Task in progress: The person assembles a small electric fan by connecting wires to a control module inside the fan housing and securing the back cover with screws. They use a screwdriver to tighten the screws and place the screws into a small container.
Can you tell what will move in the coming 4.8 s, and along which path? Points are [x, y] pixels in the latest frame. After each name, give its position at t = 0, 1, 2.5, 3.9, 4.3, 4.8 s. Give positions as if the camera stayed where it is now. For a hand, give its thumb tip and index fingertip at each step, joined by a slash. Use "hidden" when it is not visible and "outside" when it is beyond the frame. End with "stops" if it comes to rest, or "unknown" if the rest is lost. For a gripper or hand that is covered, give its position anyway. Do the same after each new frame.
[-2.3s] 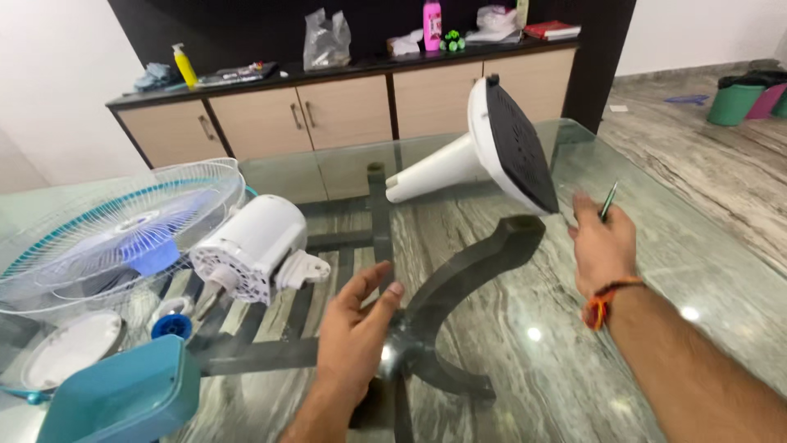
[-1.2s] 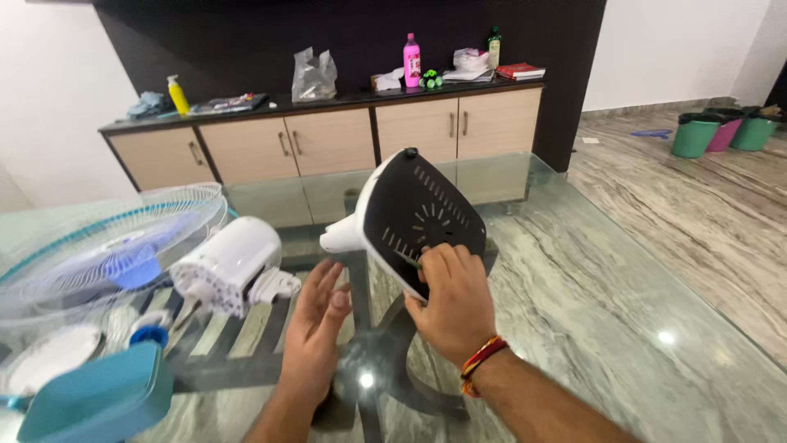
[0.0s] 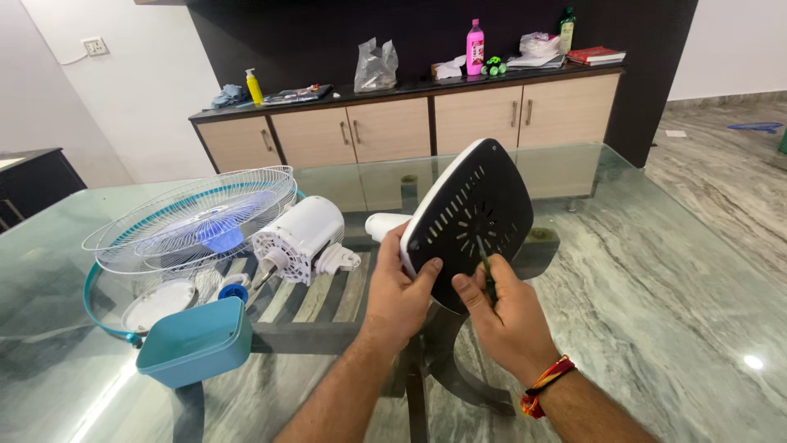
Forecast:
white fan base with black vented cover: [465, 219] [446, 224] [369, 197] [372, 202] [382, 204] [388, 204]
green-handled screwdriver: [488, 276] [478, 275] [439, 319] [433, 314] stops
left hand: [438, 261]/[420, 228] [424, 282]/[419, 279] [398, 266]/[398, 265] [411, 277]/[398, 268] [416, 280]/[403, 272] [419, 284]/[404, 279]
right hand: [461, 283]/[476, 297] [477, 295]/[472, 284] [434, 326]/[442, 323] [426, 318]/[436, 324] [437, 306]/[445, 323] [438, 316]/[451, 337]

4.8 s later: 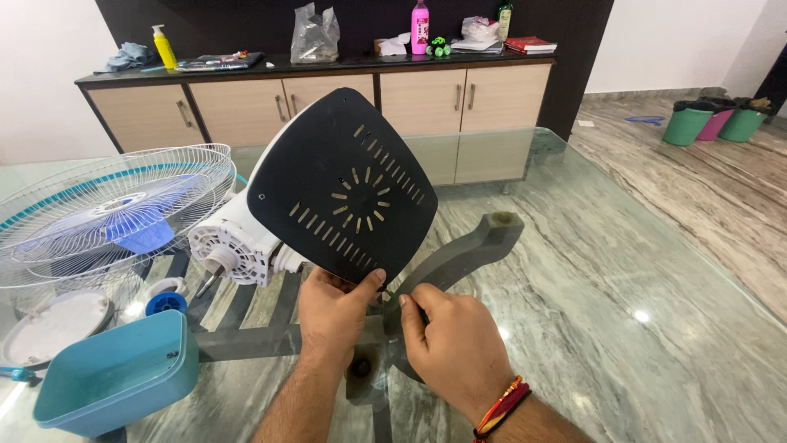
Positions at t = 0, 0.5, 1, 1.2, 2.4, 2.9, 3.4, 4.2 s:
right hand: [404, 305]/[418, 325] [402, 302]/[417, 321] [404, 312]/[410, 315] [411, 303]/[416, 317] [407, 297]/[421, 320] [410, 294]/[425, 324] [411, 286]/[416, 309] [400, 313]/[409, 321]

